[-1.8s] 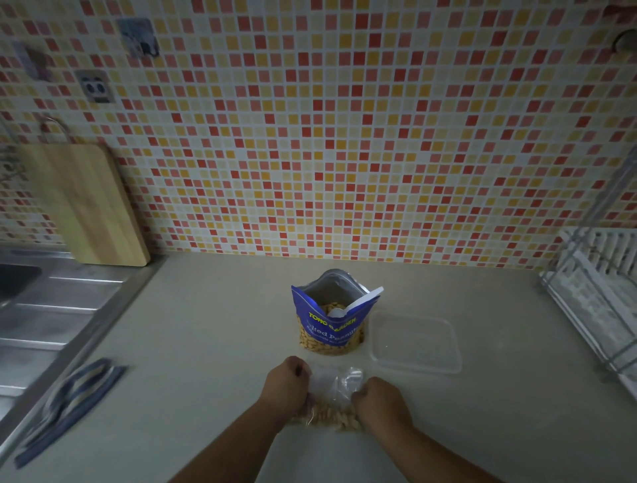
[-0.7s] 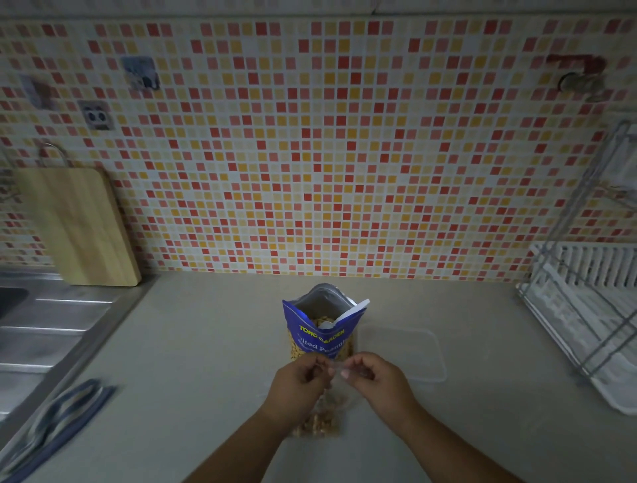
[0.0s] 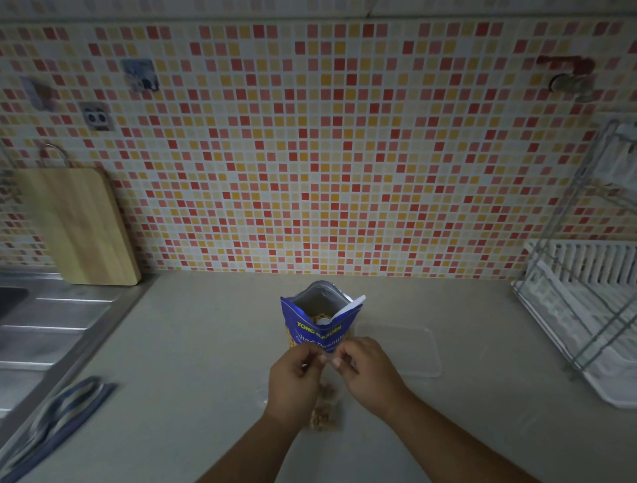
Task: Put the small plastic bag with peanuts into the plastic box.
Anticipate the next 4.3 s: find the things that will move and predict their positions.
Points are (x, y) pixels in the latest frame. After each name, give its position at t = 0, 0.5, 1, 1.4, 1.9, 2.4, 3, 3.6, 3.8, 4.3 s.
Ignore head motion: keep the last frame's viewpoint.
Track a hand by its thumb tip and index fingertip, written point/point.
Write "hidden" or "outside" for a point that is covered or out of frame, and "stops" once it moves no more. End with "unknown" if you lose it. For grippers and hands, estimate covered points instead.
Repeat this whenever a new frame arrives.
small clear bag of peanuts: (324, 392) (324, 396) (333, 409) (333, 440) (331, 448) hidden hidden (332, 457) stops
clear plastic box: (401, 354) (401, 354) (401, 354) (401, 354) (401, 354) (391, 354) (378, 402) (385, 410) stops
clear plastic lid: (402, 351) (402, 351) (402, 351) (402, 351) (402, 351) (390, 350) (375, 399) (404, 367) (400, 346) (388, 353)
left hand: (321, 359)/(328, 360) (313, 367)/(317, 369) (291, 383)/(295, 375) (303, 412)/(301, 381) (317, 410)/(308, 378) (387, 378)/(372, 325) (378, 426)/(354, 361) (360, 437)/(338, 363) (365, 438)/(343, 367) (370, 451)/(340, 388)
right hand: (333, 359)/(339, 361) (344, 368)/(346, 374) (350, 388)/(348, 392) (320, 411)/(325, 390) (334, 401)/(335, 384) (395, 374)/(390, 313) (399, 432)/(371, 362) (399, 405)/(384, 343) (398, 375)/(397, 327) (386, 362)/(382, 336)

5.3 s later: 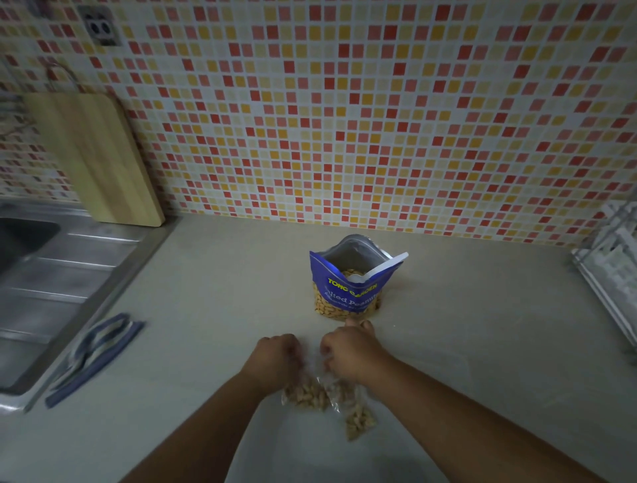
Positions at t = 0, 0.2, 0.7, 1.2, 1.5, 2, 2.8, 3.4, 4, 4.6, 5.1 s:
small clear bag of peanuts: (356, 415) (356, 415) (356, 415) (345, 394) (345, 389) (335, 355) (428, 388) stops
small clear bag of peanuts: (299, 390) (299, 390) (299, 390) (299, 390) (299, 390) (299, 390) (299, 390) (290, 378) (313, 329) (405, 381) (407, 383)
small clear bag of peanuts: (320, 392) (320, 392) (320, 392) (320, 392) (320, 392) (320, 392) (320, 392) (331, 371) (327, 333) (421, 383) (419, 390)
left hand: (302, 360)/(299, 354) (296, 356)/(300, 358) (293, 349)/(299, 351) (297, 361)/(302, 350) (293, 368)/(303, 354) (333, 331)/(332, 326) (389, 382)/(399, 371) (296, 335)/(289, 321) (320, 331)/(313, 328) (394, 369)/(405, 340) (392, 387)/(386, 388)
right hand: (326, 358)/(323, 350) (326, 347)/(324, 350) (336, 375)/(324, 362) (338, 356)/(325, 349) (341, 355)/(326, 349) (360, 327)/(351, 319) (432, 377)/(417, 357) (345, 352)/(350, 344) (337, 335)/(336, 334) (419, 365)/(417, 352) (422, 376)/(413, 364)

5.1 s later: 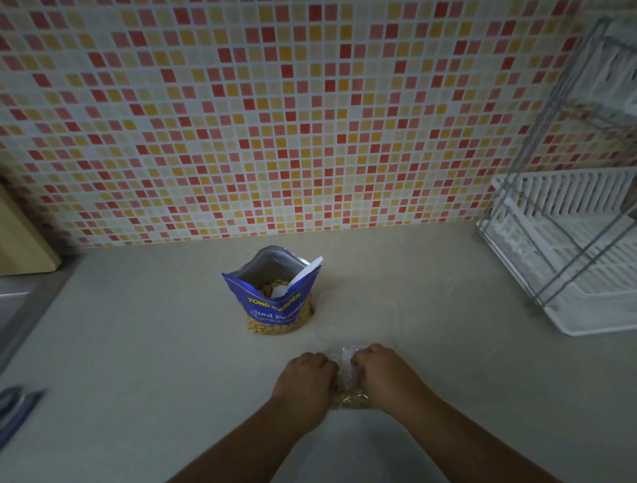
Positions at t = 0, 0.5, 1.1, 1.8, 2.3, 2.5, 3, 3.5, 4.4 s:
small clear bag of peanuts: (344, 385) (329, 386) (329, 386) (329, 386) hidden hidden hidden hidden hidden
clear plastic box: (348, 380) (348, 373) (350, 381) (350, 383) (346, 385) (345, 385) (347, 380) (340, 380) (359, 319)
clear plastic lid: hidden (364, 311) (356, 316) (364, 310) (345, 378) (344, 378) (347, 374) (340, 373) (358, 315)
left hand: (332, 393)/(327, 394) (314, 418)/(297, 329) (328, 423)/(301, 337) (332, 421)/(305, 339) (331, 422)/(305, 343) (331, 421)/(306, 343) (326, 429)/(308, 345) (331, 371)/(325, 336) (349, 310)/(335, 316)
right hand: (359, 373)/(351, 362) (358, 326)/(359, 289) (355, 341)/(351, 294) (362, 331)/(362, 288) (354, 417)/(336, 351) (351, 416)/(335, 348) (353, 411)/(333, 347) (348, 375)/(354, 367) (366, 313)/(369, 309)

